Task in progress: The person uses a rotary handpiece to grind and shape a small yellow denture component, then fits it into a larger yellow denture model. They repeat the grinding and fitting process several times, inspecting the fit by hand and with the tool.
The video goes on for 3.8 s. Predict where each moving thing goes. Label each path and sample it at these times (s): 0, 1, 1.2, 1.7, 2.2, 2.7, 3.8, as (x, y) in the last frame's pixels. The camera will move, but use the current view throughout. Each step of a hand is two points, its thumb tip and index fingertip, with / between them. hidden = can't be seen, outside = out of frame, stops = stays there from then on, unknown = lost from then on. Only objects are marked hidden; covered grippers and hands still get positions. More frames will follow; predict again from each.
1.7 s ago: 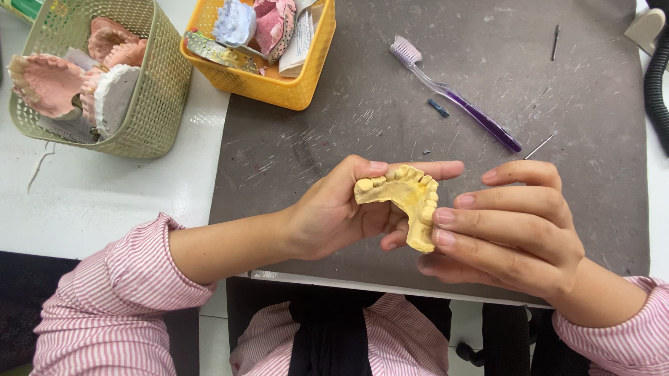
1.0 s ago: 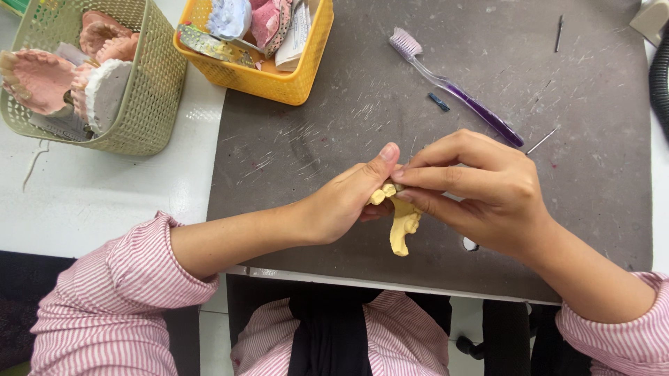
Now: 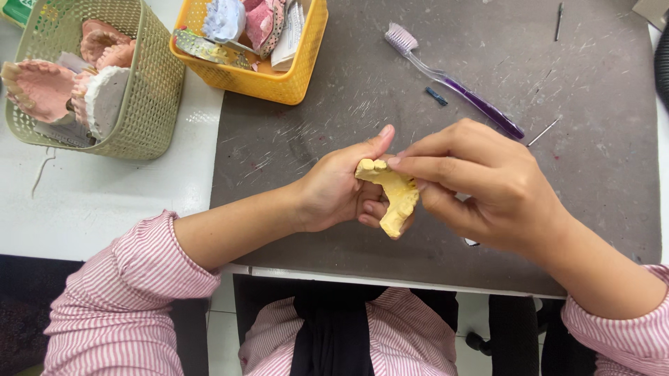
yellow dental arch model: (397, 190) (400, 131) (401, 137) (399, 143) (389, 138) (389, 113) (397, 112)
small tooth crown piece: (399, 163) (408, 136) (411, 143) (407, 148) hidden hidden (401, 135)
left hand: (381, 125)/(404, 187) (380, 140)/(386, 100) (393, 160)/(394, 115) (392, 166)/(393, 123) (398, 164)/(406, 106) (372, 142)/(383, 120) (389, 144)/(397, 93)
right hand: (423, 182)/(400, 164) (418, 164)/(417, 125) (425, 169)/(422, 136) (418, 172)/(412, 139) (409, 175)/(422, 124) (410, 149)/(401, 117) (410, 141)/(406, 121)

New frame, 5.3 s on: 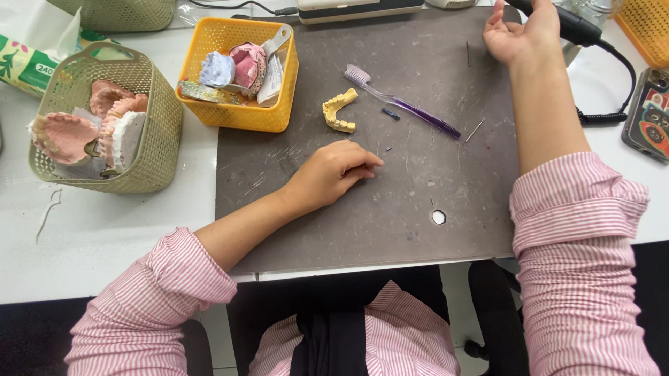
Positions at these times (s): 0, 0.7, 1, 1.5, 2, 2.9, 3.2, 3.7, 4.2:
black rotary handpiece: (565, 23) (564, 32) outside (578, 85) (499, 129) (496, 143) (495, 141) (492, 142) (490, 149)
small tooth crown piece: hidden hidden hidden hidden (367, 137) (376, 146) (375, 152) (372, 153) (377, 155)
left hand: (369, 177)/(374, 170) (367, 177)/(371, 167) (366, 172)/(371, 162) (359, 148)/(365, 141) (358, 137)/(366, 137) (370, 150)/(381, 140) (370, 156)/(375, 148) (368, 156)/(372, 148) (373, 159)/(376, 151)
right hand: outside/(507, 18) outside/(534, 4) outside (519, 81)/(523, 78) (426, 139)/(425, 120) (422, 153)/(421, 134) (424, 154)/(422, 133) (416, 160)/(414, 142) (411, 161)/(410, 146)

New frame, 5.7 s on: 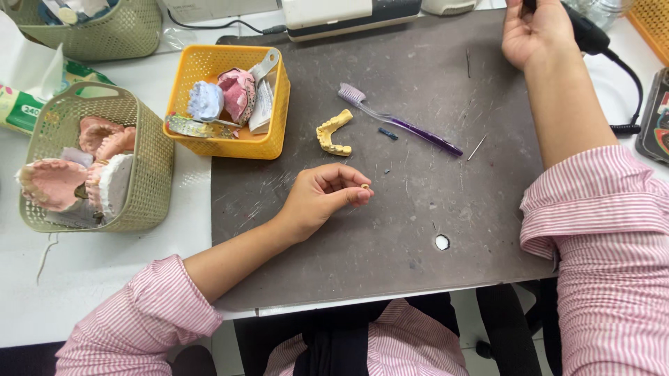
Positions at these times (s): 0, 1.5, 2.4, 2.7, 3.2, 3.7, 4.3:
black rotary handpiece: (577, 26) (536, 58) (536, 58) (536, 58) (536, 58) (536, 58) hidden
small tooth crown piece: (366, 187) (349, 213) (325, 161) (316, 142) (325, 144) (328, 145) (335, 145)
left hand: (362, 192)/(366, 185) (347, 222)/(348, 213) (310, 240)/(319, 228) (303, 135)/(318, 133) (318, 139)/(332, 140) (327, 148)/(323, 141) (331, 149)/(322, 139)
right hand: outside outside (385, 120)/(381, 108) (323, 155)/(315, 142) (332, 148)/(327, 134) (335, 149)/(340, 136) (343, 150)/(337, 140)

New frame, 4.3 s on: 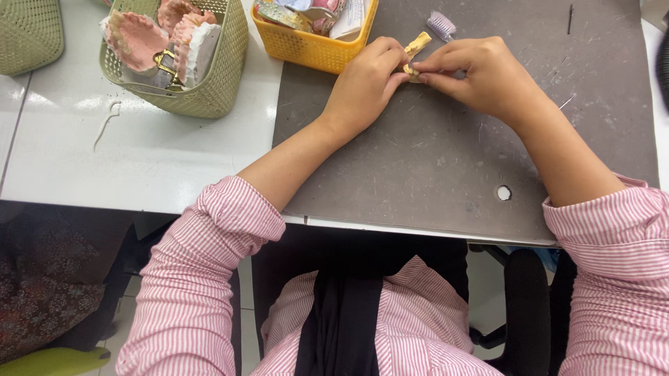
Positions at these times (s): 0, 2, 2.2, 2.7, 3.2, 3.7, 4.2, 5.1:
yellow dental arch model: (412, 54) hidden (337, 187) outside outside outside outside outside
left hand: (408, 76)/(403, 61) (316, 216)/(310, 177) (325, 243)/(286, 194) outside outside outside outside outside
right hand: (422, 79)/(418, 66) (372, 141)/(364, 128) (349, 197)/(334, 183) (239, 342)/(219, 330) outside outside outside outside

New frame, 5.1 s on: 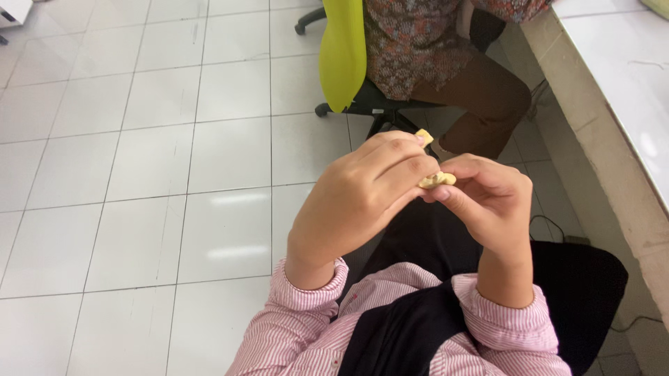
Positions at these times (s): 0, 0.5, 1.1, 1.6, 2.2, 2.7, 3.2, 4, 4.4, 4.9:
yellow dental arch model: (432, 167) (449, 159) (465, 164) (497, 176) outside outside outside outside outside hidden
left hand: (433, 187)/(433, 165) (430, 190)/(435, 174) (456, 198)/(452, 184) (484, 187)/(491, 172) (626, 204)/outside outside outside outside outside (614, 282)/(646, 256)
right hand: (437, 190)/(436, 175) (447, 187)/(460, 175) (459, 189)/(473, 183) (487, 194)/(498, 179) outside outside outside (665, 231)/outside (627, 265)/outside outside

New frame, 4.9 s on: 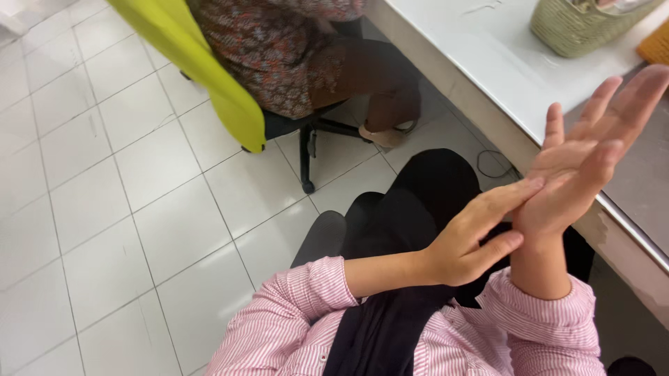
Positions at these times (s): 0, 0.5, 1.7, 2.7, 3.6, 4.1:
left hand: (508, 231)/(523, 193) (413, 157)/(424, 141) (247, 113)/(255, 96) (497, 212)/(484, 196) (503, 235)/(501, 211) (423, 169)/(432, 143)
right hand: (575, 152)/(612, 90) (246, 176)/(209, 122) (298, 128)/(286, 111) (557, 180)/(554, 176) unknown

